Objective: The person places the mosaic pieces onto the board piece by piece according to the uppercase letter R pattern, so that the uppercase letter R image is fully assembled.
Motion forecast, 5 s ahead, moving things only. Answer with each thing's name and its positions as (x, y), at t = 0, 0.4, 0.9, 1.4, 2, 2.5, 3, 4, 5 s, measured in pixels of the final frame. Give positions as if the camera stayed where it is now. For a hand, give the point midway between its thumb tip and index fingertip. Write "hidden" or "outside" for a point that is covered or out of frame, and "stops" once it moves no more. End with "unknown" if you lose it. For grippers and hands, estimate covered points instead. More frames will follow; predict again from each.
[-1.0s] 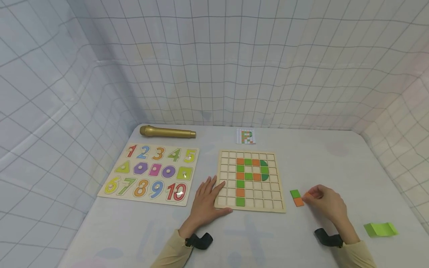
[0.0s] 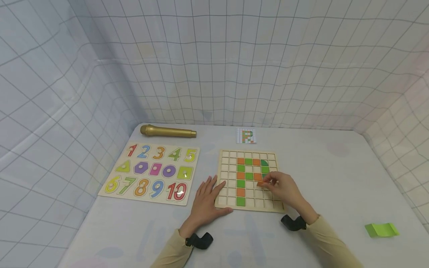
orange square mosaic tile: (261, 184) (252, 184) stops
right hand: (256, 184) (246, 184) (243, 183) (243, 183) (242, 185) (253, 181) (273, 177) (287, 187) (288, 192)

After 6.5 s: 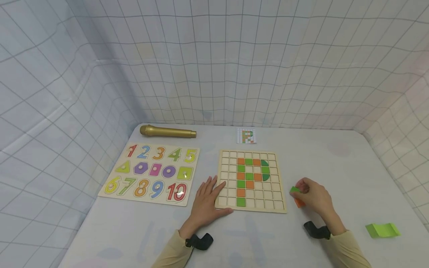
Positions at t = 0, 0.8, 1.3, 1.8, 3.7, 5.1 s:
green square mosaic tile: (295, 190) (266, 190) (259, 194) stops
right hand: (287, 191) (261, 192) (254, 194) (253, 193) (254, 190) (288, 194)

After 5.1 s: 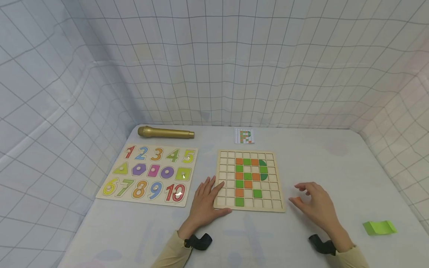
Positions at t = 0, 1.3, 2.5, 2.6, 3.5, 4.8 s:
orange square mosaic tile: hidden (298, 201) (296, 198) (295, 197) (271, 202) (267, 203)
right hand: (286, 193) (290, 201) (286, 199) (285, 198) (262, 202) (259, 203)

